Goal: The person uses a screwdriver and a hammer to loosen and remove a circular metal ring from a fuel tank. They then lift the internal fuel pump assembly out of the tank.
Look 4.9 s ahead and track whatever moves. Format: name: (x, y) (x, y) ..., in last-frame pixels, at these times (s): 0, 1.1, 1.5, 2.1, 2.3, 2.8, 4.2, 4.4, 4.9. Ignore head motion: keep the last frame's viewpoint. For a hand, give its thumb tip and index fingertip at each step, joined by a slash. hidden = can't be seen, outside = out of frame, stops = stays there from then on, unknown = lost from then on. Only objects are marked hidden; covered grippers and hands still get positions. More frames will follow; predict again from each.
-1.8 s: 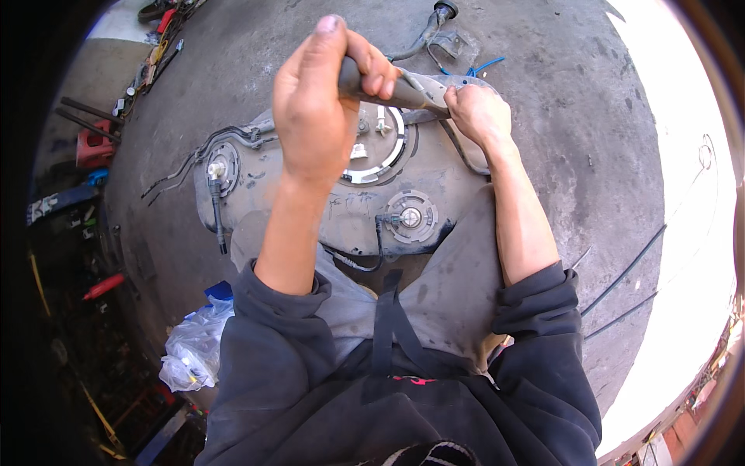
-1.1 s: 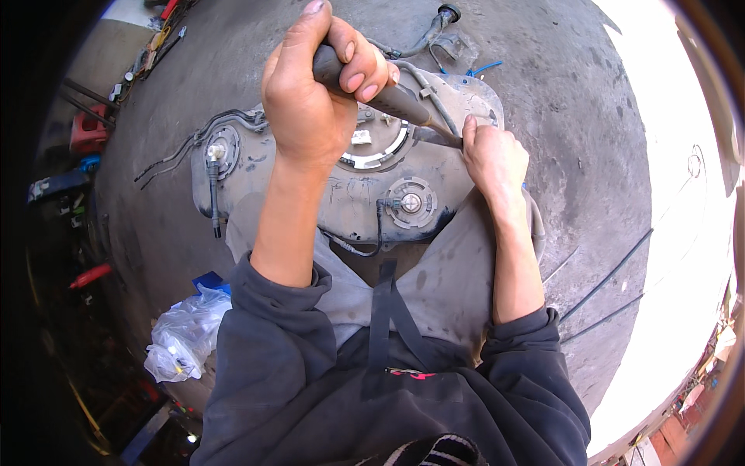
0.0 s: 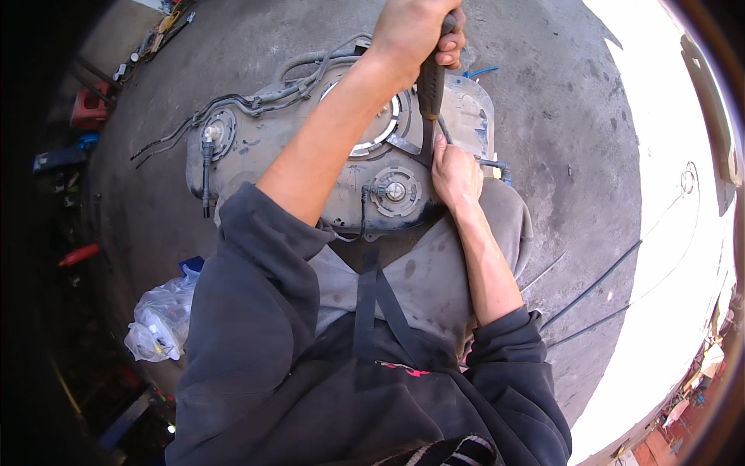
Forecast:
hammer with dark rubber grip: (430, 111) (429, 114) (356, 140) (308, 157) (323, 166) (340, 159) (296, 133) (308, 121) (287, 116)
left hand: outside/(447, 25) outside/(455, 23) (246, 29)/(258, 85) (247, 43)/(244, 95) (286, 44)/(278, 105) (319, 45)/(314, 117) (280, 9)/(268, 66) outside/(320, 39) (283, 124)/(309, 110)
right hand: (437, 135)/(442, 160) (430, 136)/(433, 150) (409, 153)/(416, 158) (345, 201)/(339, 215) (348, 200)/(340, 213) (356, 195)/(346, 208) (306, 174)/(322, 193) (303, 166)/(314, 187) (308, 90)/(315, 98)

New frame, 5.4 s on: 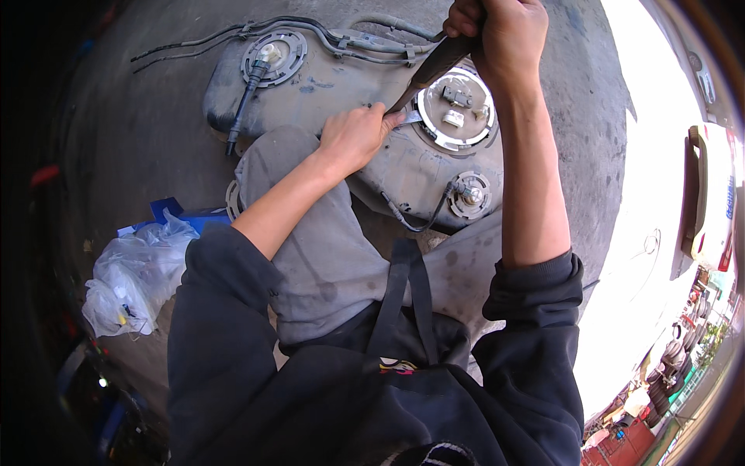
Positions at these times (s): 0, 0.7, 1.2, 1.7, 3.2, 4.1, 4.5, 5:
hammer with dark rubber grip: (421, 79) (423, 47) (424, 35) (412, 48) (493, 39) (499, 87) (505, 102) (554, 97)
left hand: (400, 122)/(377, 124) (389, 86)/(361, 88) (386, 64)/(381, 65) (392, 76)/(388, 74) (457, 19)/(451, 17) (528, 82)/(525, 72) (500, 131)/(511, 118) (525, 88)/(523, 78)
right hand: outside outside outside outside (577, 9)/outside (450, 143)/(452, 82) (490, 121)/(514, 91) (527, 100)/(533, 93)

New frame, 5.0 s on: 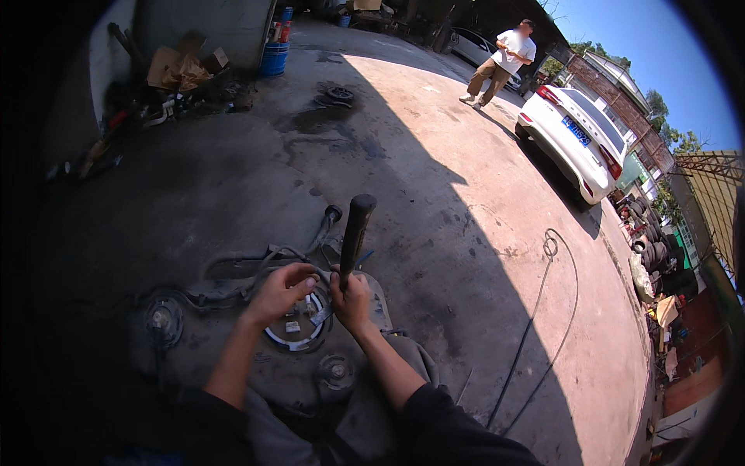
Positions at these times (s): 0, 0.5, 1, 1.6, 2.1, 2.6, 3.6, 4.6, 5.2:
hammer with dark rubber grip: (348, 259) (322, 249) (307, 253) (301, 256) (301, 247) (303, 245) (335, 276) (325, 257) (328, 263)
left hand: (312, 280)/(313, 268) (334, 210)/(332, 215) (302, 219)/(298, 229) (312, 223)/(308, 237) (293, 195)/(290, 216) (295, 190)/(293, 209) (337, 245)/(329, 261) (327, 194)/(318, 211) (328, 199)/(324, 216)
right hand: (331, 277)/(333, 268) (317, 264)/(324, 248) (306, 263)/(313, 251) (305, 268)/(314, 258) (302, 264)/(308, 258) (302, 265)/(309, 260) (331, 290)/(345, 286) (327, 290)/(337, 289) (327, 291)/(337, 289)

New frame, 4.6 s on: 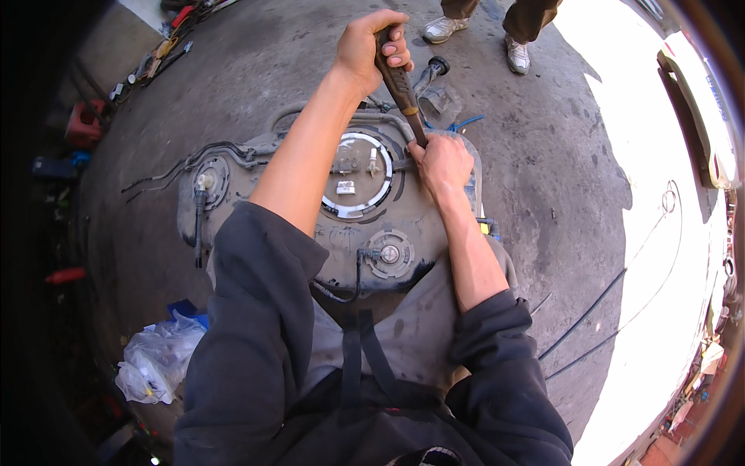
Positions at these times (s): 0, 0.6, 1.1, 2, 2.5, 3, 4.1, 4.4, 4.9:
hammer with dark rubber grip: (406, 103) (410, 111) (408, 102) (550, 161) hidden hidden hidden hidden hidden
cigarette: hidden hidden hidden hidden hidden hidden outside (292, 194) (206, 311)
left hand: (402, 16)/(389, 37) (404, 22)/(399, 45) (403, 9)/(390, 27) (369, 146)/(358, 120) (266, 217)/(265, 207) (252, 266)/(237, 240) (255, 283)/(236, 255) (249, 284)/(231, 267) (222, 303)/(226, 287)
right hand: (410, 147)/(426, 149) (410, 149)/(425, 149) (406, 145)/(422, 149) (511, 177)/(506, 190) (485, 336)/(478, 339) (520, 287)/(512, 288) (652, 25)/(648, 36) (399, 150)/(382, 155) (263, 271)/(264, 264)

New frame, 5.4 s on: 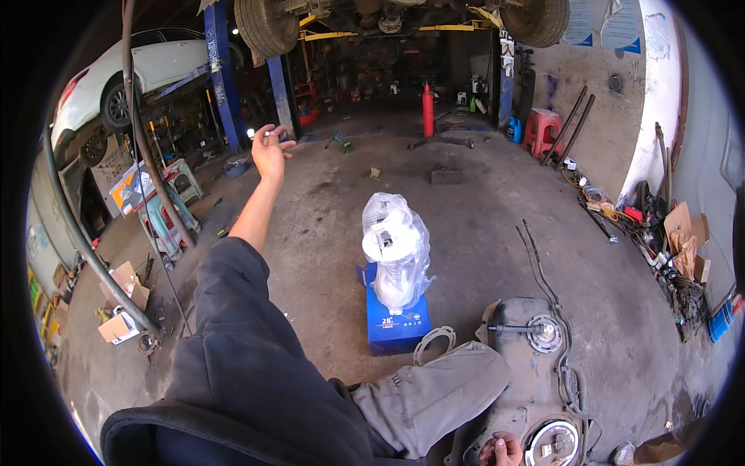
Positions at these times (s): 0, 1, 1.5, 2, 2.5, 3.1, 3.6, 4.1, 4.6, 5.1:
cigarette: (268, 134) (409, 311) (394, 312) (403, 309) stops
fuel pump assembly with white-rimmed top: (553, 447) (553, 447) (553, 447) (553, 447) (553, 447) (553, 447) (553, 447) (549, 444) (561, 441) (566, 435)
left hand: (274, 130)/(275, 125) (407, 314)/(404, 310) (388, 315)/(390, 310) (477, 369)/(484, 355) (503, 369)/(511, 355) (503, 358)/(496, 351) (556, 422)/(564, 418) (547, 437)/(557, 431) (562, 434)/(571, 426) (572, 424)/(585, 415)
right hand: (501, 439)/(498, 434) (488, 448)/(485, 443) outside outside (572, 463)/outside outside (570, 462)/outside (559, 451)/(558, 464) (573, 446)/(575, 459) (584, 440)/(580, 456)

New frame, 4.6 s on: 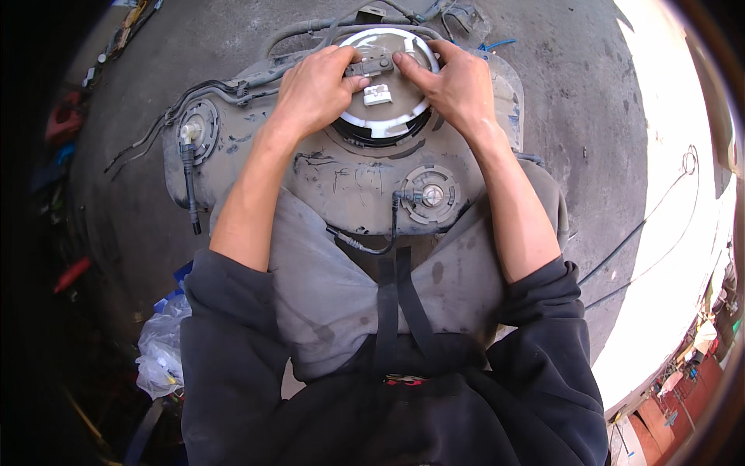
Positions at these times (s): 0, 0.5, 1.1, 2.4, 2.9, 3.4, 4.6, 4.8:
fuel pump assembly with white-rimmed top: (378, 79) (366, 75) (367, 75) (369, 59) (370, 60) (366, 55) (358, 56) (355, 55)
left hand: (364, 78)/(353, 60) (346, 64)/(336, 40) (343, 52)/(335, 34) (346, 24)/(335, 9) (347, 16)/(333, 4) (339, 6)/outside outside outside
right hand: (393, 61)/(427, 47) (386, 43)/(422, 42) (395, 24)/(419, 33) (384, 6)/(427, 13) outside/(432, 3) outside/(428, 0) outside outside

